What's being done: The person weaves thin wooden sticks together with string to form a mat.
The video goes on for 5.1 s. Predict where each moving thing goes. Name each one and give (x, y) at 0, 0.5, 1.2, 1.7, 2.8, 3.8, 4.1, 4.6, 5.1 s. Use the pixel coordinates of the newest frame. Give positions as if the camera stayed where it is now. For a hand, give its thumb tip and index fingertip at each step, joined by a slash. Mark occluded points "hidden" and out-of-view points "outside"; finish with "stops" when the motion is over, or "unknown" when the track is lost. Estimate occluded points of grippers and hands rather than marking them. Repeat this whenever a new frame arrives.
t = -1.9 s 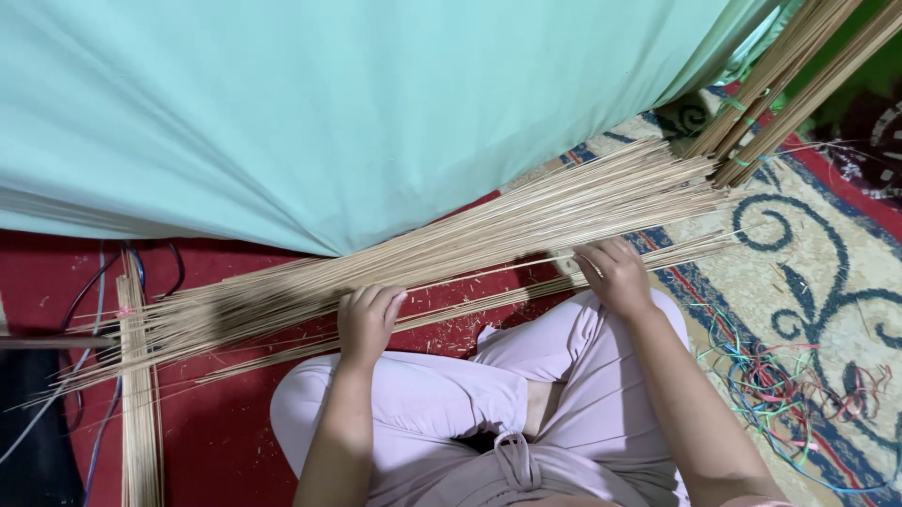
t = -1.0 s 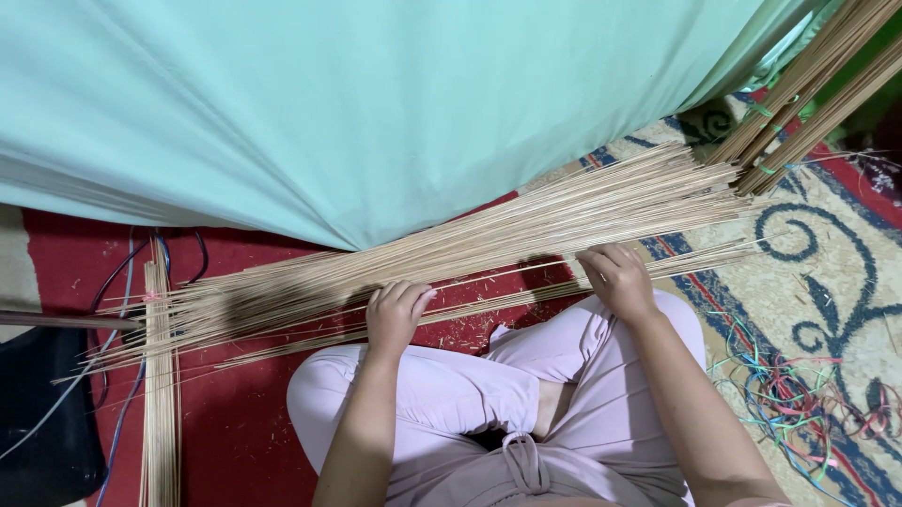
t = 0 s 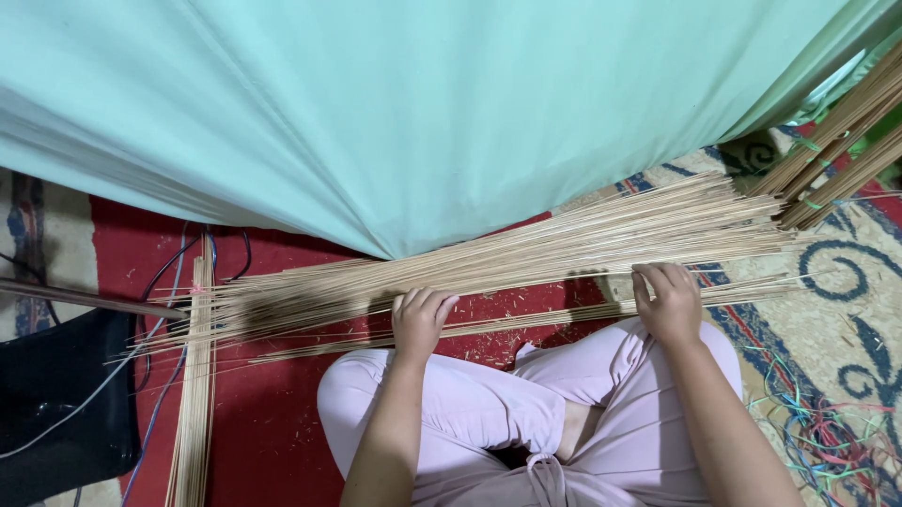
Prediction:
thin wooden stick: (519, 284) (514, 284) (520, 283) (522, 296) (507, 286) (513, 301) (516, 305) (523, 299) (516, 298)
left hand: (457, 298)/(450, 298) (446, 297)/(435, 297) (437, 286)/(432, 286) (472, 307)/(468, 307) (446, 297)/(441, 298) (472, 305)/(461, 308) (488, 315)/(478, 314) (484, 315)/(478, 312) (444, 317)/(436, 322)
right hand: (636, 274)/(634, 269) (642, 268)/(640, 263) (653, 270)/(649, 264) (596, 294)/(584, 286) (597, 294)/(591, 285) (576, 305)/(557, 298) (571, 304)/(554, 297) (597, 291)/(584, 284) (599, 286)/(598, 283)

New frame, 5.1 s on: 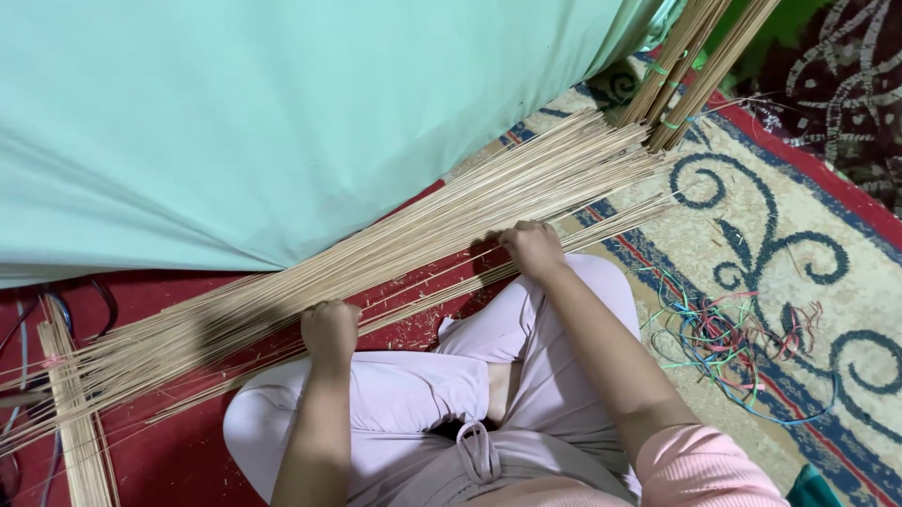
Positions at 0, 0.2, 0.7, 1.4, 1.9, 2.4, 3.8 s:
left hand: (359, 315)/(351, 322) (364, 317)/(361, 321) (387, 311)/(376, 311) (372, 285)/(367, 284) (372, 275)/(365, 270) (370, 270)/(363, 269) (289, 291)/(291, 289)
right hand: (504, 245)/(502, 243) (511, 249)/(511, 251) (523, 250)/(520, 246) (499, 251)/(506, 243) (493, 223)/(487, 209) (491, 219)/(492, 213) (532, 205)/(559, 181)

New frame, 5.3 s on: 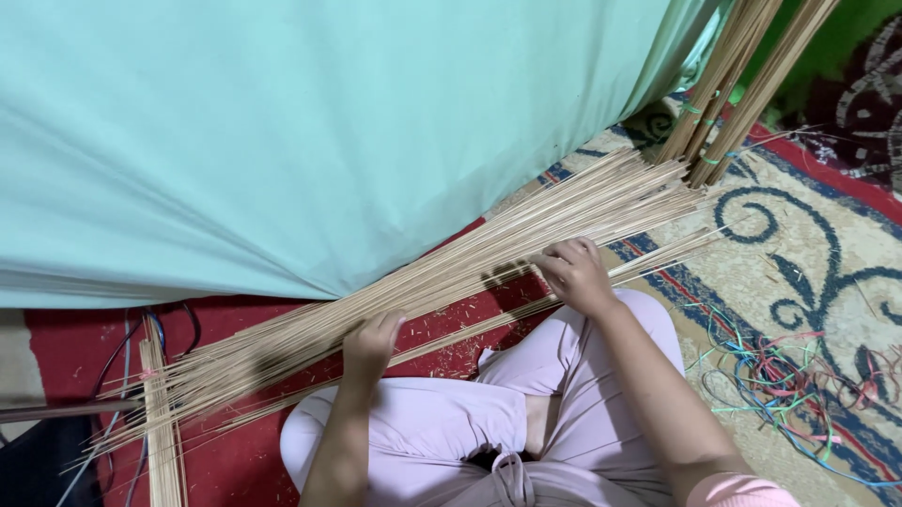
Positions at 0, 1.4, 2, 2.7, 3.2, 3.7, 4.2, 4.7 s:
left hand: (405, 320)/(402, 320) (396, 324)/(378, 343) (404, 323)/(395, 324) (416, 325)/(408, 321) stops
right hand: (540, 263)/(536, 263) (544, 276)/(542, 272) (551, 270)/(551, 269) (538, 278)/(538, 277) (512, 292)/(509, 289) stops

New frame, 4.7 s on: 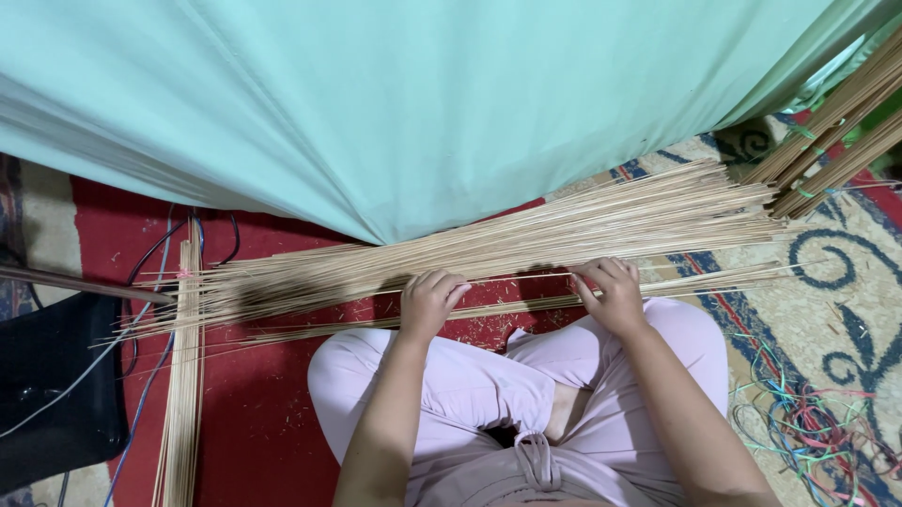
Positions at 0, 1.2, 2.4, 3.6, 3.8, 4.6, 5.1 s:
left hand: (468, 286)/(463, 283) (462, 281)/(459, 282) (447, 277)/(439, 277) (460, 282)/(458, 277) (460, 281)/(458, 276) (472, 288)/(468, 285) (471, 288)/(468, 285)
right hand: (574, 277)/(571, 274) (581, 272)/(575, 270) (599, 267)/(593, 262) (602, 266)/(595, 263) (590, 269)/(586, 265) (569, 282)/(561, 277) (572, 282)/(564, 278)

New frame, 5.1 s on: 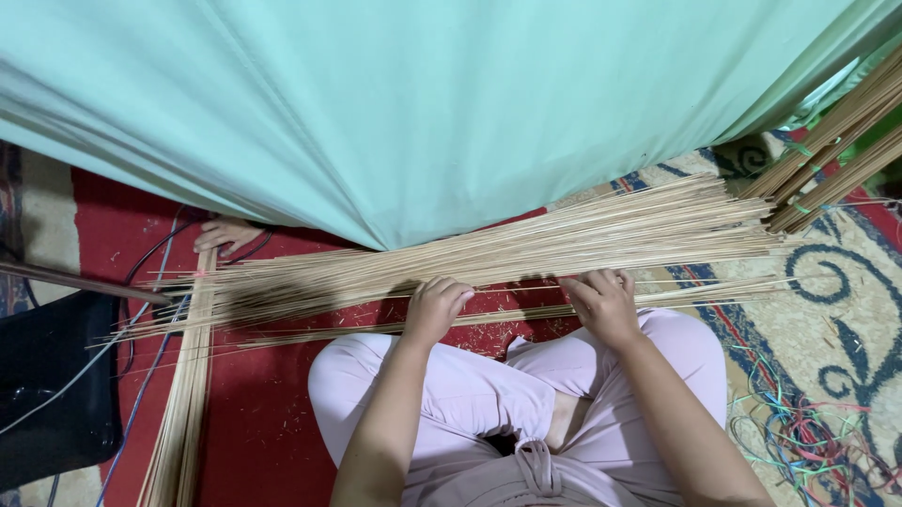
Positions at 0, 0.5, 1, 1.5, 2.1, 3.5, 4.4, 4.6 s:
left hand: (472, 294)/(470, 292) (469, 292)/(466, 290) (466, 291)/(463, 290) (462, 288)/(459, 287) (409, 297)/(407, 297) (446, 311)/(447, 313) (456, 298)/(454, 295) (451, 294)/(448, 288)
right hand: (572, 291)/(565, 287) (577, 287)/(569, 280) (579, 288)/(570, 281) (584, 284)/(571, 277) (611, 276)/(602, 272) (586, 295)/(580, 294) (577, 280)/(573, 276) (573, 270)/(568, 264)

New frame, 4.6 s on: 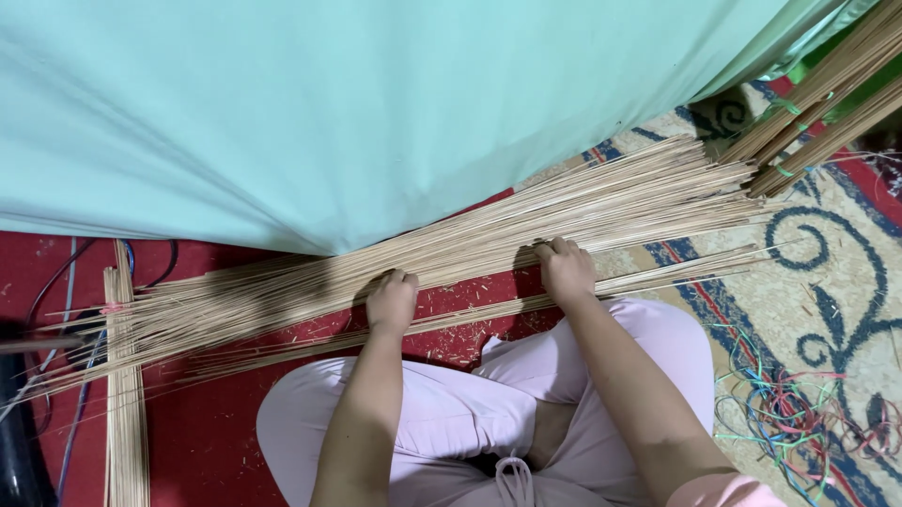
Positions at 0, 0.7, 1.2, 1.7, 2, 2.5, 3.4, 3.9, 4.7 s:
thin wooden stick: hidden hidden (461, 268) (452, 295) (454, 294) (461, 316) (467, 325) stops
left hand: (415, 296)/(411, 290) (414, 273)/(408, 275) (423, 279)/(417, 281) (440, 309)/(431, 302) (372, 319)/(366, 336) (441, 326)/(425, 325) (461, 330)/(454, 324) (458, 333)/(461, 333) (468, 339)/(469, 337)
right hand: (546, 261)/(540, 254) (530, 260)/(530, 256) (525, 256)/(520, 249) (496, 284)/(490, 276) (552, 269)/(543, 257) (532, 306)/(525, 302) (515, 321)/(513, 316) (514, 326)/(513, 319) (503, 335)/(502, 329)

